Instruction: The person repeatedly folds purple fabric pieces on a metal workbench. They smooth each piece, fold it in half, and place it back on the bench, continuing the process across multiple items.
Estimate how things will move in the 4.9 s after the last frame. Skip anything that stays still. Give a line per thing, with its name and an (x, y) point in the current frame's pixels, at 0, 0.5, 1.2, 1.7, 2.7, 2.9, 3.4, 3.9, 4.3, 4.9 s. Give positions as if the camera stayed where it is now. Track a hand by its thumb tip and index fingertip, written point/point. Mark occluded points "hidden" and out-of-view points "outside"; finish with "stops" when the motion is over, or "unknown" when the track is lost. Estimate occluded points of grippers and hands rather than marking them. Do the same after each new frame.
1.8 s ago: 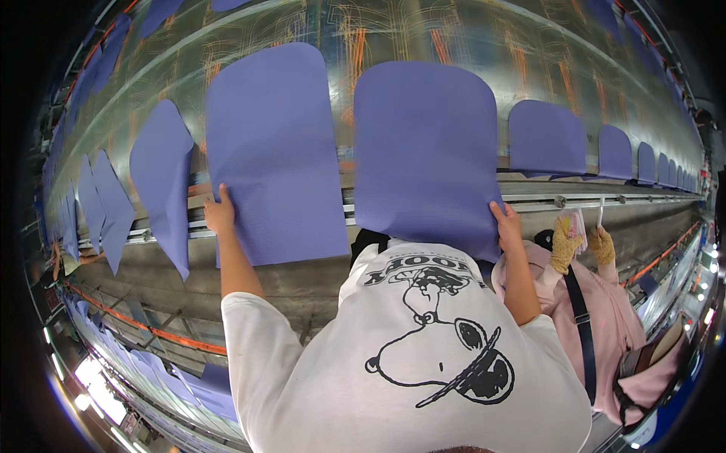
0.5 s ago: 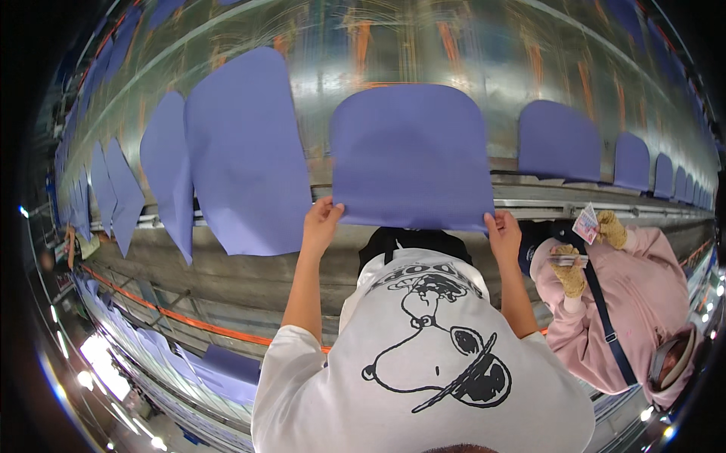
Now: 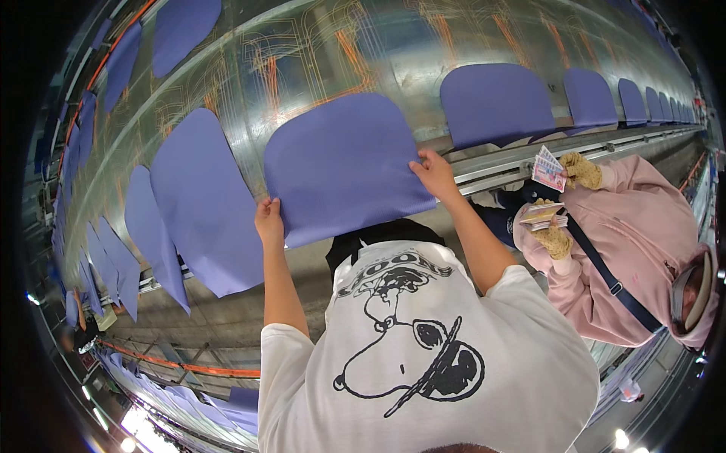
left hand: (276, 197)/(276, 197) (279, 184)/(279, 186) (278, 176)/(279, 182) (279, 177)/(280, 183) (277, 181)/(278, 190) (277, 182)/(278, 190) (274, 182)/(276, 192) (277, 182)/(279, 189) stops
right hand: (410, 162)/(421, 156) (416, 149)/(418, 146) (420, 141)/(427, 146) (420, 143)/(428, 148) stops

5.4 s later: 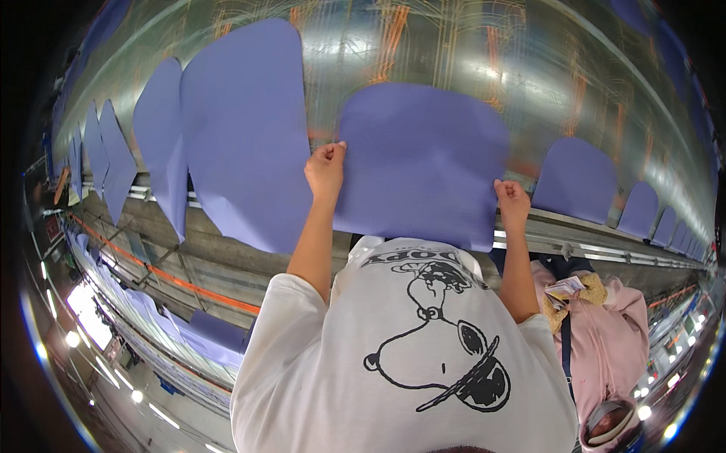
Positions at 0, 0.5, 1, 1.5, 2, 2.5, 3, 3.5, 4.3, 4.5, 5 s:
purple fabric piece: (421, 166) (422, 166) (427, 162) (427, 160) (423, 167) (422, 167) (435, 171) (436, 172) (437, 162) (439, 161) (439, 153)
left hand: (342, 143)/(338, 149) (343, 142)/(341, 149) (398, 140)/(401, 122) (386, 139)/(376, 105) (400, 169)/(402, 122) (397, 180)/(400, 140) (376, 210)/(371, 181) (393, 192)/(393, 171) (410, 209)/(397, 180) (393, 217)/(388, 184) (407, 198)/(410, 186)
right hand: (496, 181)/(498, 186) (497, 180)/(500, 185) (420, 160)/(430, 132) (469, 149)/(481, 124) (447, 165)/(464, 124) (441, 190)/(449, 158) (463, 219)/(475, 200) (437, 224)/(448, 200) (461, 219)/(474, 195) (465, 225)/(478, 200) (466, 201)/(476, 193)

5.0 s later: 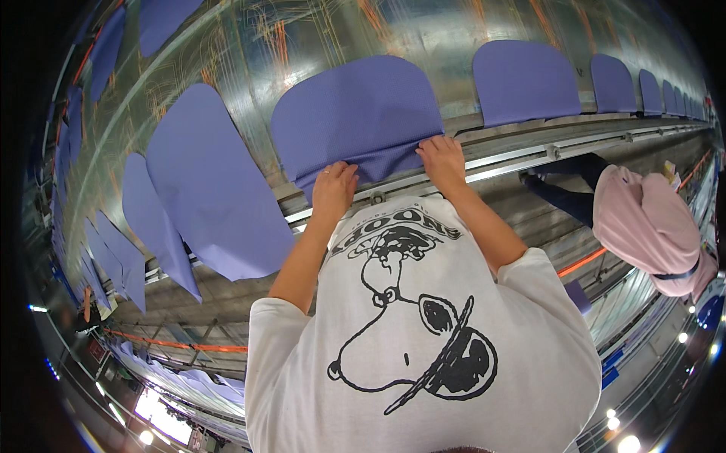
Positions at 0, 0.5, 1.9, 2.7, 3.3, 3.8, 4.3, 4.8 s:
purple fabric piece: (357, 125) (361, 123) (357, 116) (336, 127) stops
purple fabric piece: (213, 187) (213, 187) (213, 187) (221, 193) (266, 158) (221, 183) stops
purple fabric piece: (151, 223) (151, 223) (151, 223) (151, 223) (164, 225) (168, 253) (166, 288) (190, 249)
left hand: (357, 179)/(355, 167) (373, 180)/(364, 162) (337, 177)/(322, 170) (235, 271)/(232, 266) (181, 271)/(188, 270) (201, 287)/(210, 285) (236, 291)/(242, 285) (246, 302)/(254, 294)
right hand: (416, 157)/(422, 145) (410, 165)/(416, 147) (416, 150)/(426, 137) (328, 186)/(328, 178) (308, 188)/(319, 178) (194, 233)/(204, 224) (179, 306)/(179, 303) (175, 269)/(165, 249)

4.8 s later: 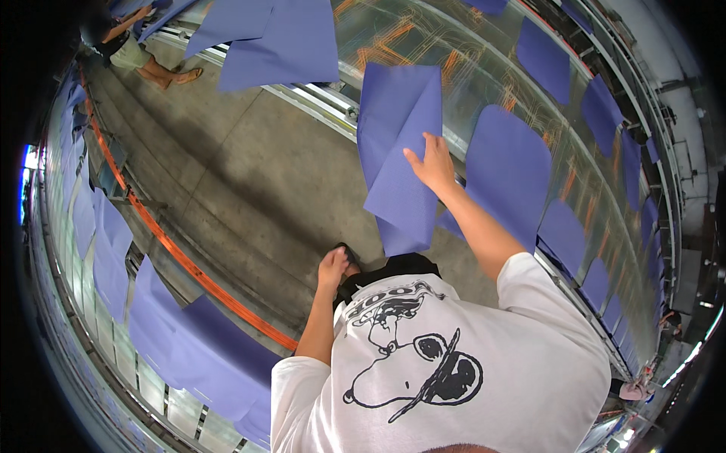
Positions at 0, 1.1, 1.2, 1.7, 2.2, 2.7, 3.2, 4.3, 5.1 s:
purple fabric piece: (506, 176) (506, 176) (506, 176) (506, 176) (506, 176) (506, 176) (506, 176) (492, 191) (491, 187)
purple fabric piece: (400, 156) (288, 225) (275, 222) (336, 168) (358, 90) (373, 89) (366, 89) (381, 86) (381, 86)
left hand: (339, 251)/(342, 253) (282, 255)/(279, 251) (279, 250)/(275, 245) (266, 164)/(266, 166) (293, 69)/(286, 79) (330, 71)/(321, 62) (400, 113)/(397, 104) (429, 174)/(418, 168) (446, 153)/(441, 154)
right hand: (408, 149)/(430, 132) (320, 232)/(322, 232) (321, 230)/(323, 231) (409, 170)/(402, 165) (402, 131)/(400, 135) (401, 154)/(406, 153) (423, 180)/(425, 179) (509, 254)/(506, 256) (519, 227)/(518, 229)

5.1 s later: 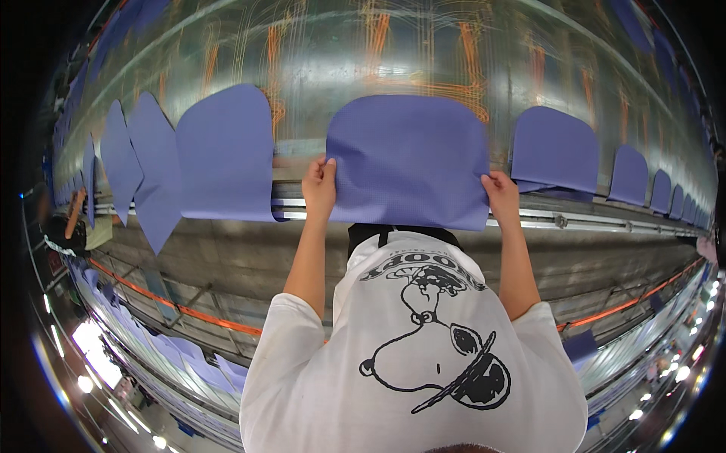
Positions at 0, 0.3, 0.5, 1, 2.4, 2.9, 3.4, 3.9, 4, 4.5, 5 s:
purple fabric piece: (408, 162) (429, 159) (419, 152) (418, 152) (416, 152) (416, 153) (414, 154) (419, 156) (418, 155) (417, 157) (417, 149)
left hand: (332, 160)/(333, 158) (347, 150)/(344, 152) (345, 147)/(341, 153) (344, 147)/(341, 154) (337, 158)/(335, 165) (343, 153)/(339, 160) (339, 152)/(335, 160) (336, 150)/(333, 159) (336, 149)/(333, 158) (341, 150)/(335, 154) (408, 136)/(413, 112)
right hand: (482, 177)/(486, 174) (506, 167)/(506, 168) (498, 163)/(499, 164) (498, 168)/(499, 171) (494, 166)/(495, 170) (498, 163)/(499, 169) (493, 163)/(496, 168) (489, 162)/(491, 167) (490, 162)/(492, 167) (490, 159)/(501, 163) (403, 142)/(402, 117)

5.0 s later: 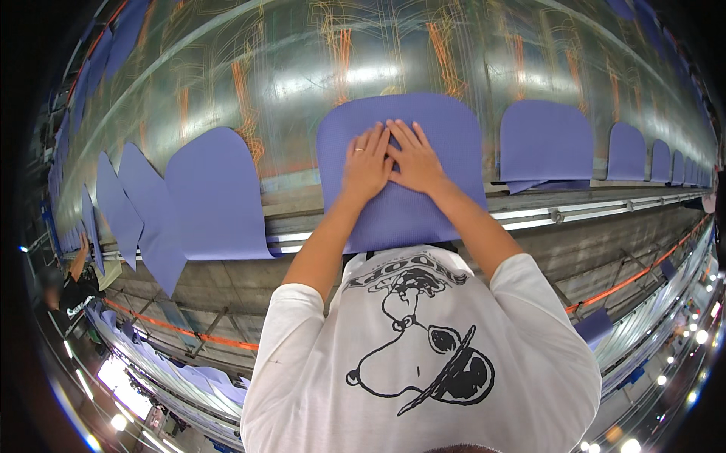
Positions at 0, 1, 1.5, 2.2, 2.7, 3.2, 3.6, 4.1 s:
purple fabric piece: (400, 170) (399, 166) (408, 169) (404, 152) (393, 153) stops
purple fabric piece: (216, 196) (216, 196) (216, 196) (216, 196) (219, 207) (252, 214) (246, 223) (239, 204)
purple fabric piece: (154, 215) (154, 215) (154, 215) (154, 215) (154, 215) (156, 227) (163, 227) (159, 233)
left hand: (390, 157)/(391, 132) (373, 190)/(371, 144) (372, 232)/(361, 205) (333, 245)/(327, 235) (189, 273)/(198, 267) (158, 281)/(160, 277) (165, 295)/(166, 298) (203, 211)/(205, 206)
right hand: (386, 164)/(381, 138) (432, 181)/(431, 139) (444, 233)/(450, 205) (424, 203)/(428, 191) (275, 212)/(288, 200) (335, 229)/(339, 227) (325, 235)/(328, 228) (320, 211)/(335, 203)

